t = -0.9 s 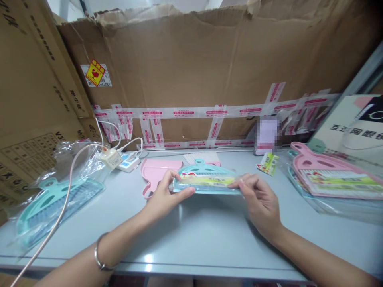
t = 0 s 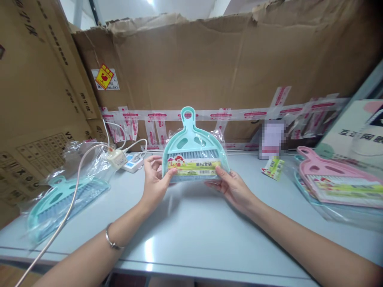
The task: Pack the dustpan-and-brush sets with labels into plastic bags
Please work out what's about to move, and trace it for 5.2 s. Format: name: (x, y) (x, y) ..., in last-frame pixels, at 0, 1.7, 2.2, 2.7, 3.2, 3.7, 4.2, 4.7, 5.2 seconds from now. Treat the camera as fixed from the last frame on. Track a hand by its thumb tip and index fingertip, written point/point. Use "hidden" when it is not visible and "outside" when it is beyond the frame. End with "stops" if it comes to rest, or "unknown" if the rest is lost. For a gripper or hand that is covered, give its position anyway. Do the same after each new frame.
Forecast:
teal dustpan: (194, 150) (351, 176) (349, 179) stops
teal hand brush: (193, 153) (350, 176) (348, 179) stops
green paper label: (194, 167) (365, 190) (361, 193) stops
clear plastic bag: (194, 155) (357, 184) (354, 188) stops
pink dustpan: (159, 171) (159, 171) (165, 173) (184, 175) (209, 173) (201, 170) (184, 159) (173, 149) (177, 155)
pink brush with white bristles: (210, 165) (210, 165) (210, 165) (210, 165) (210, 165) (210, 165) (210, 165) (204, 171) (232, 171)
left hand: (176, 168)/(160, 160) (175, 176)/(173, 177) (148, 180)/(155, 180) (162, 150)/(169, 157) (177, 151)/(181, 142) (186, 164)/(185, 159) (174, 155)/(172, 152) (164, 147)/(162, 142) (168, 152)/(168, 149)
right hand: (215, 165)/(207, 166) (375, 175)/outside unknown

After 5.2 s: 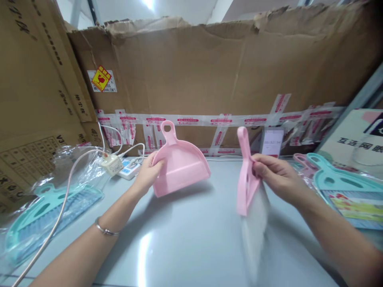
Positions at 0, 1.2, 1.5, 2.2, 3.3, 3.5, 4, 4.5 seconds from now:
pink dustpan: (180, 166) (196, 185) (199, 192) (193, 185) (192, 184) (190, 182) (188, 175) (189, 174)
pink brush with white bristles: (250, 195) (199, 181) (205, 189) (198, 184) (197, 183) (195, 180) (191, 173) (193, 175)
green paper label: (276, 177) (276, 177) (276, 177) (276, 177) (257, 178) (244, 170) (193, 185) (197, 181)
left hand: (168, 160)/(168, 156) (186, 169)/(188, 164) (190, 174)/(193, 170) (184, 169)/(187, 166) (183, 169)/(186, 167) (181, 167)/(183, 165) (180, 164)/(178, 162) (189, 176)/(180, 162)
right hand: (248, 163)/(244, 172) (202, 160)/(205, 154) (200, 164)/(203, 175) (253, 166)/(248, 163) (251, 172)/(257, 171) (242, 166)/(251, 169) (198, 178)/(202, 179) (200, 174)/(205, 175)

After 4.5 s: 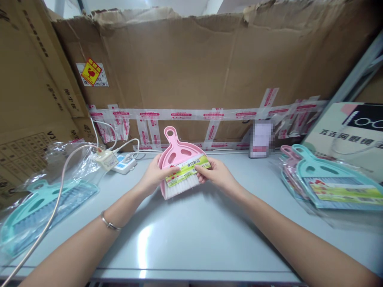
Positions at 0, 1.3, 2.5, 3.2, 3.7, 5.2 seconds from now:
pink dustpan: (181, 166) (193, 169) (222, 148) (220, 185) (208, 187) (202, 163)
pink brush with white bristles: (180, 163) (193, 168) (222, 147) (219, 181) (208, 183) (200, 159)
green paper label: (187, 171) (190, 168) hidden (225, 186) (217, 185) (209, 157)
clear plastic bag: (67, 162) hidden (181, 173) (174, 181) (181, 139) (190, 143)
right hand: (192, 166)/(196, 166) (194, 165)/(197, 159) (224, 147)/(227, 137) (222, 178)/(222, 170) (211, 179)/(210, 172) (205, 162)/(208, 155)

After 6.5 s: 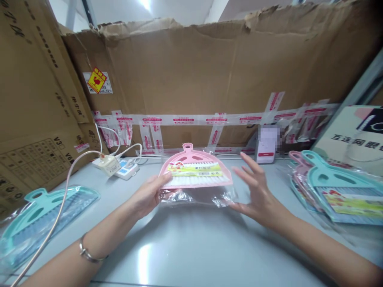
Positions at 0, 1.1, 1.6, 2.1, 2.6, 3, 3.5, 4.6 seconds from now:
pink dustpan: (193, 169) (193, 171) (193, 172) (182, 169) (195, 180) (201, 185) (205, 181) (173, 173)
pink brush with white bristles: (193, 166) (194, 167) (193, 168) (181, 165) (195, 176) (200, 181) (205, 178) (182, 170)
green paper label: (194, 171) (192, 181) (194, 183) (189, 179) (209, 183) (214, 184) (218, 180) (242, 175)
clear plastic bag: (196, 183) (193, 173) (194, 175) (186, 175) (195, 154) (145, 166) (30, 192) (30, 192)
left hand: (175, 174)/(179, 178) (175, 180)/(166, 164) (179, 187)/(182, 178) (173, 172)/(174, 172) (165, 167)/(176, 177) unknown
right hand: (229, 197)/(230, 172) (209, 180)/(206, 166) (211, 182)/(207, 171) (204, 194)/(201, 192) (216, 174)/(213, 172) (218, 174)/(219, 175) (219, 173)/(217, 172) (184, 175)/(181, 175)

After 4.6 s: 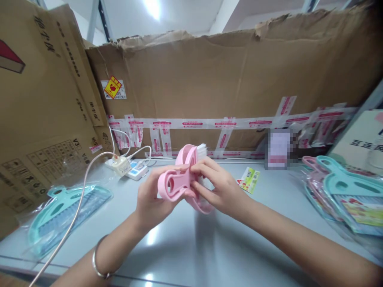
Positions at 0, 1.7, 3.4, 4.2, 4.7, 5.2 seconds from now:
teal dustpan: (354, 193) hidden (217, 162) (214, 171) (209, 178) hidden
teal hand brush: (354, 194) hidden (217, 160) (214, 170) (209, 175) (202, 168)
green paper label: (363, 213) hidden (269, 184) stops
clear plastic bag: (358, 203) hidden (212, 162) (98, 147) (90, 162) (90, 162)
pink dustpan: (187, 174) (171, 196) stops
pink brush with white bristles: (194, 171) (215, 208) stops
left hand: (184, 185)/(170, 171) (163, 182)/(168, 181) (204, 168)/(198, 169) (90, 149)/(81, 151) (183, 166)/(177, 150) (193, 177)/(176, 157)

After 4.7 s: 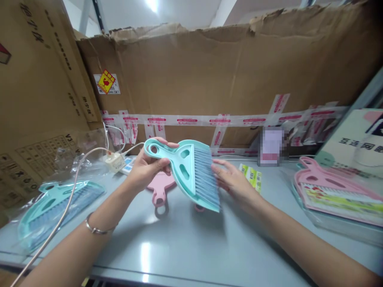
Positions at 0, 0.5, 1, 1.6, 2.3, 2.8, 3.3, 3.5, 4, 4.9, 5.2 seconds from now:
teal dustpan: (190, 171) (180, 169) (165, 170) (161, 172) (152, 171) stops
teal hand brush: (194, 170) (184, 162) (183, 186) (198, 179) (201, 177) (201, 177) (201, 177) hidden hidden hidden hidden
pink dustpan-and-brush set: (336, 191) (336, 191) (336, 191) (336, 191) (269, 180) (213, 170) (194, 165) (196, 169) (189, 188) (197, 179) (191, 167)
green paper label: (341, 199) (341, 199) (341, 199) (341, 199) (273, 185) (219, 173) (199, 171) (204, 176) (199, 192) (209, 183) (229, 177)
clear plastic bag: (340, 201) (340, 201) (340, 201) (340, 201) (266, 192) (216, 186) (197, 167) (200, 165) (188, 150) (86, 151) (86, 151)
left hand: (172, 161)/(168, 146) (181, 172)/(165, 152) (184, 188)/(187, 172) (153, 182)/(158, 187) (162, 179)/(167, 176) (191, 160)/(190, 166) (164, 155)/(178, 164) (161, 145)/(165, 147) (176, 146)/(170, 156) (181, 157)/(181, 152) (172, 156)/(173, 149)
right hand: (212, 164)/(212, 161) (190, 164)/(185, 163) (187, 175)/(184, 180) (208, 182)/(198, 185) unknown

